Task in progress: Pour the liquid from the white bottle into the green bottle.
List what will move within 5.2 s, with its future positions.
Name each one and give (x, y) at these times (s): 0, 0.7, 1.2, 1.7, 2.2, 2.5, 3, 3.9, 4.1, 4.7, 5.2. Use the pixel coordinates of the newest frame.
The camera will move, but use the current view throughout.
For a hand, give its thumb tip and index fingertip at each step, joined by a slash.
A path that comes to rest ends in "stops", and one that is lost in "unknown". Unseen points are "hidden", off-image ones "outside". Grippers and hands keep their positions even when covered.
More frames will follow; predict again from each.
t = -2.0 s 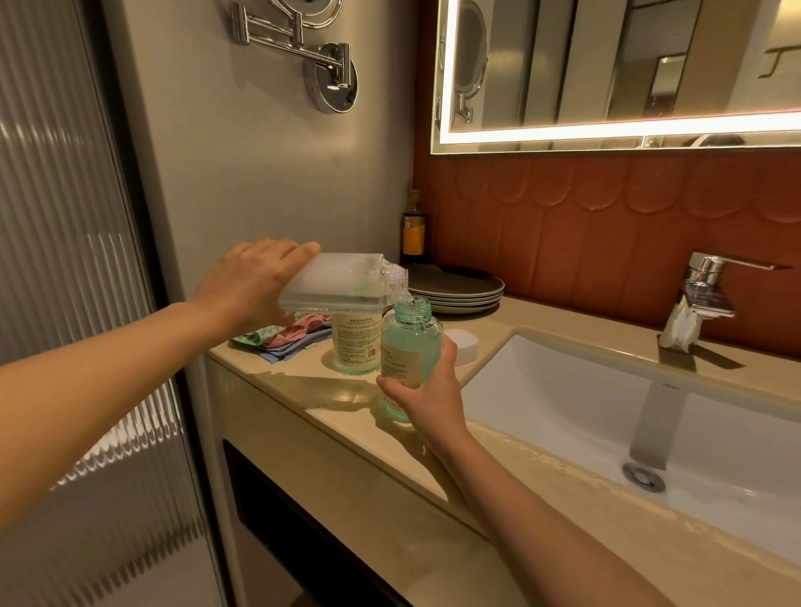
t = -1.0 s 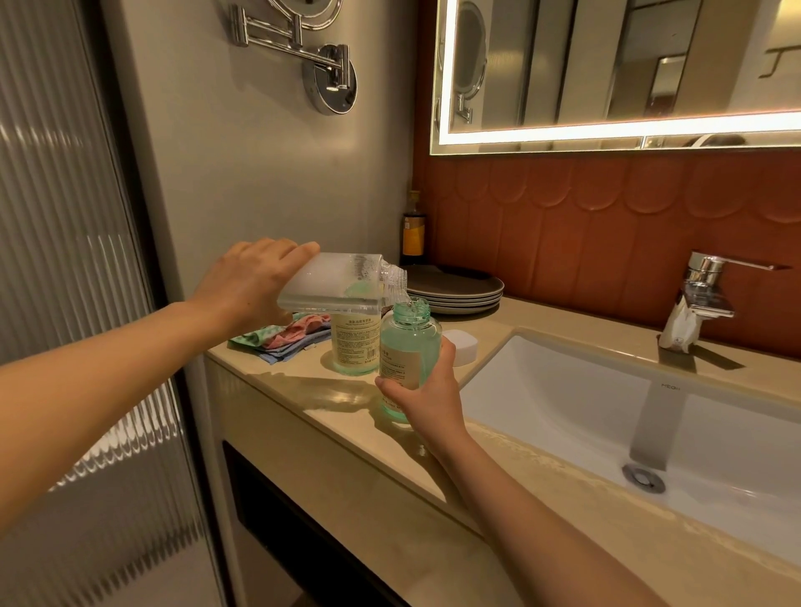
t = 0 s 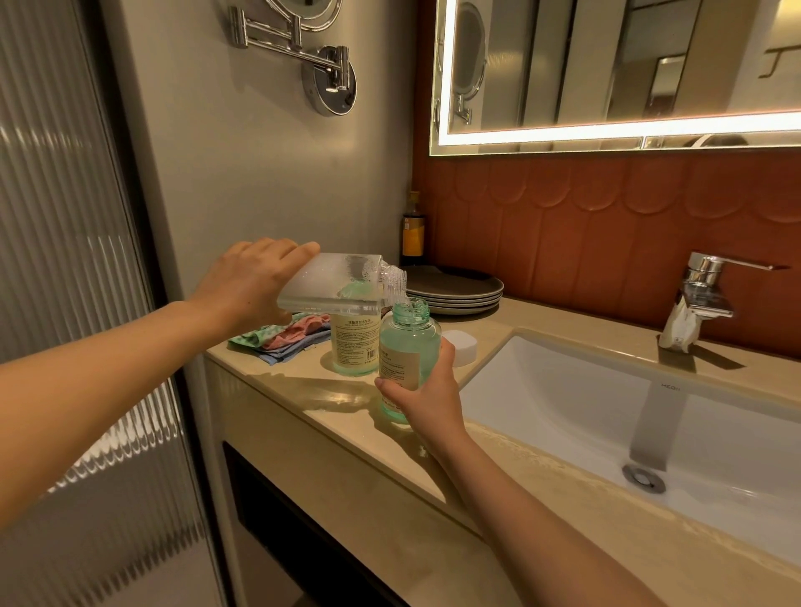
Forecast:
clear bottle with white foam: (320, 283) (321, 283) (321, 283) (321, 283) (320, 283) (321, 283) (329, 301) (259, 303) (238, 302) (241, 312) (321, 301)
green labeled bottle: (408, 360) (408, 360) (409, 361) (409, 362) (409, 361) (410, 361) (408, 354) (403, 302) stops
green labeled bottle: (355, 332) (355, 332) (355, 332) (355, 332) (355, 332) (355, 332) (355, 332) (355, 332) (355, 332) (346, 340) (404, 361)
left hand: (292, 319)/(313, 244) (293, 316)/(314, 242) (292, 317)/(314, 243) (291, 318)/(313, 244) (292, 317)/(315, 241) (295, 316)/(316, 241) (307, 338)/(310, 260) (283, 339)/(247, 292) (264, 339)/(227, 296) (260, 352)/(230, 303) (307, 350)/(302, 276)
right hand: (376, 379)/(427, 329) (377, 379)/(426, 329) (375, 378)/(426, 328) (376, 378)/(426, 329) (376, 380)/(425, 329) (377, 379)/(426, 329) (380, 374)/(425, 327) (318, 305)/(379, 276) (316, 299)/(369, 277) (305, 321)/(353, 290) (366, 363)/(416, 310)

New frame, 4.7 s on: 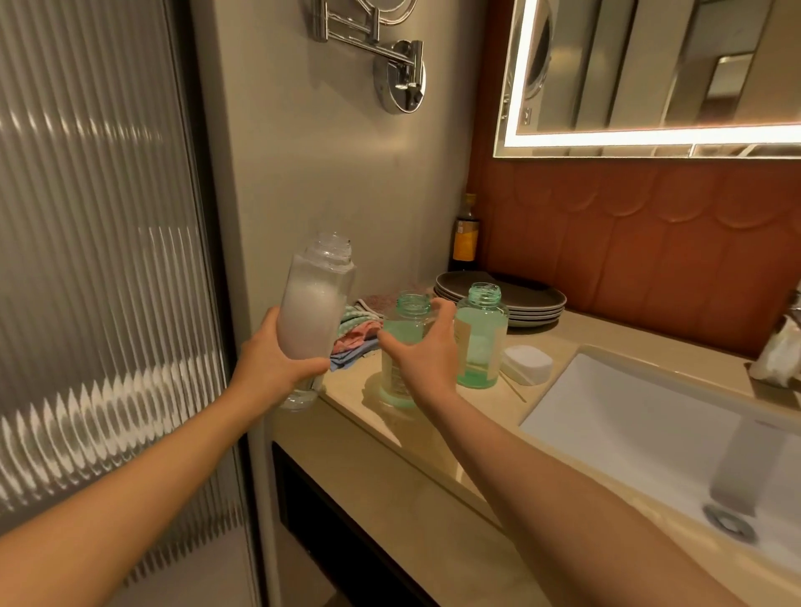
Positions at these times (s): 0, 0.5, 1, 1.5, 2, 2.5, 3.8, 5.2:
clear bottle with white foam: (314, 318) (396, 310) (401, 312) (399, 305) (397, 296) (397, 292) stops
green labeled bottle: (408, 349) (471, 376) stops
left hand: (333, 361)/(303, 307) (381, 361)/(377, 283) (375, 351)/(388, 273) (379, 341)/(391, 265) (367, 337)/(391, 262) (360, 326)/(393, 257) (353, 315)/(395, 253) (348, 304)/(397, 251)
right hand: (377, 330)/(426, 299) (444, 380)/(499, 326) (445, 383)/(505, 329) (445, 384)/(505, 329) (444, 383)/(508, 327) stops

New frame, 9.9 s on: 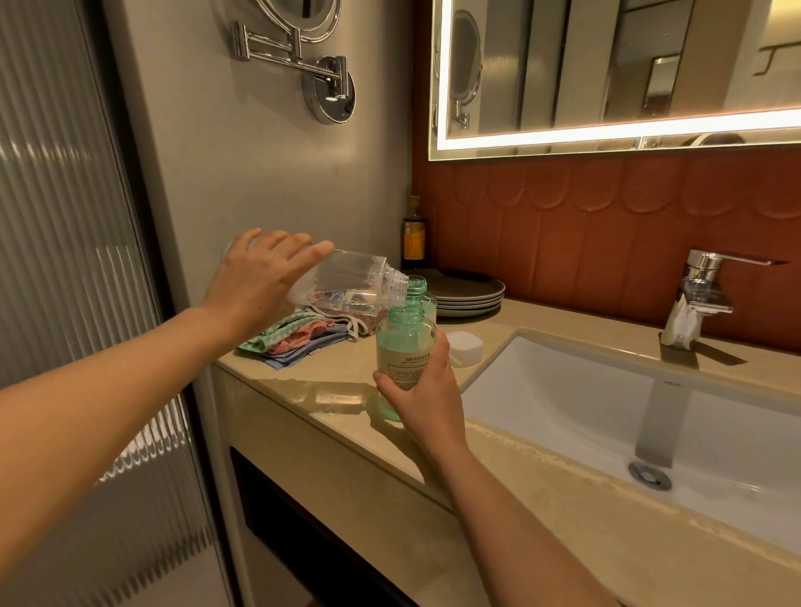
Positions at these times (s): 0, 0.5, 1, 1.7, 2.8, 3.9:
clear bottle with white foam: (327, 278) (326, 277) (327, 276) (328, 277) (330, 272) (333, 245)
left hand: (282, 297)/(321, 246) (280, 295)/(322, 247) (280, 294)/(322, 245) (280, 294)/(323, 244) (274, 283)/(327, 237) (285, 236)/(344, 216)

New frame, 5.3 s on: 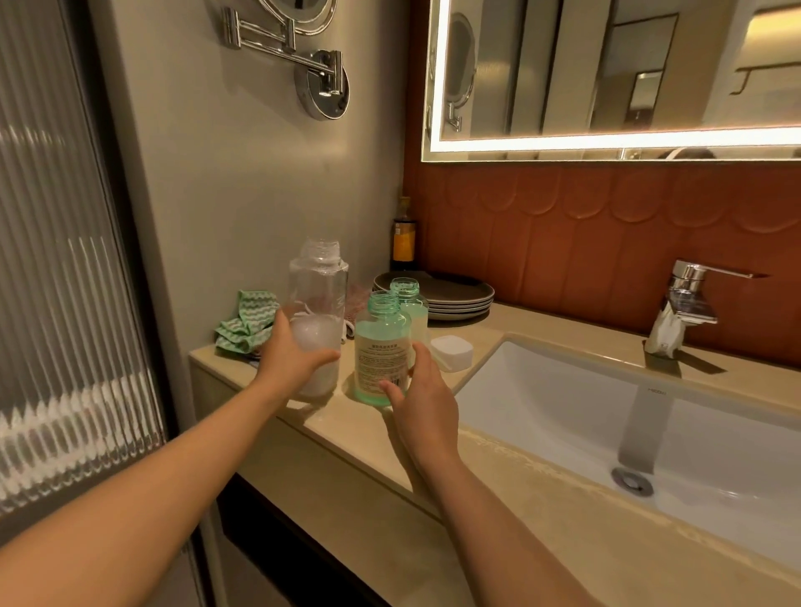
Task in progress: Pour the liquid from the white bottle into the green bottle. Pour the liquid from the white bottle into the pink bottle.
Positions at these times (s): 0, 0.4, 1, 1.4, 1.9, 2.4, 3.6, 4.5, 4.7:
clear bottle with white foam: (317, 318) (316, 321) (302, 331) hidden hidden hidden hidden hidden hidden
left hand: (342, 350)/(297, 304) (345, 360)/(277, 310) (440, 366)/(416, 322) outside outside outside outside outside outside
right hand: (382, 377)/(409, 338) (386, 371)/(409, 340) (636, 400)/(659, 377) outside unknown

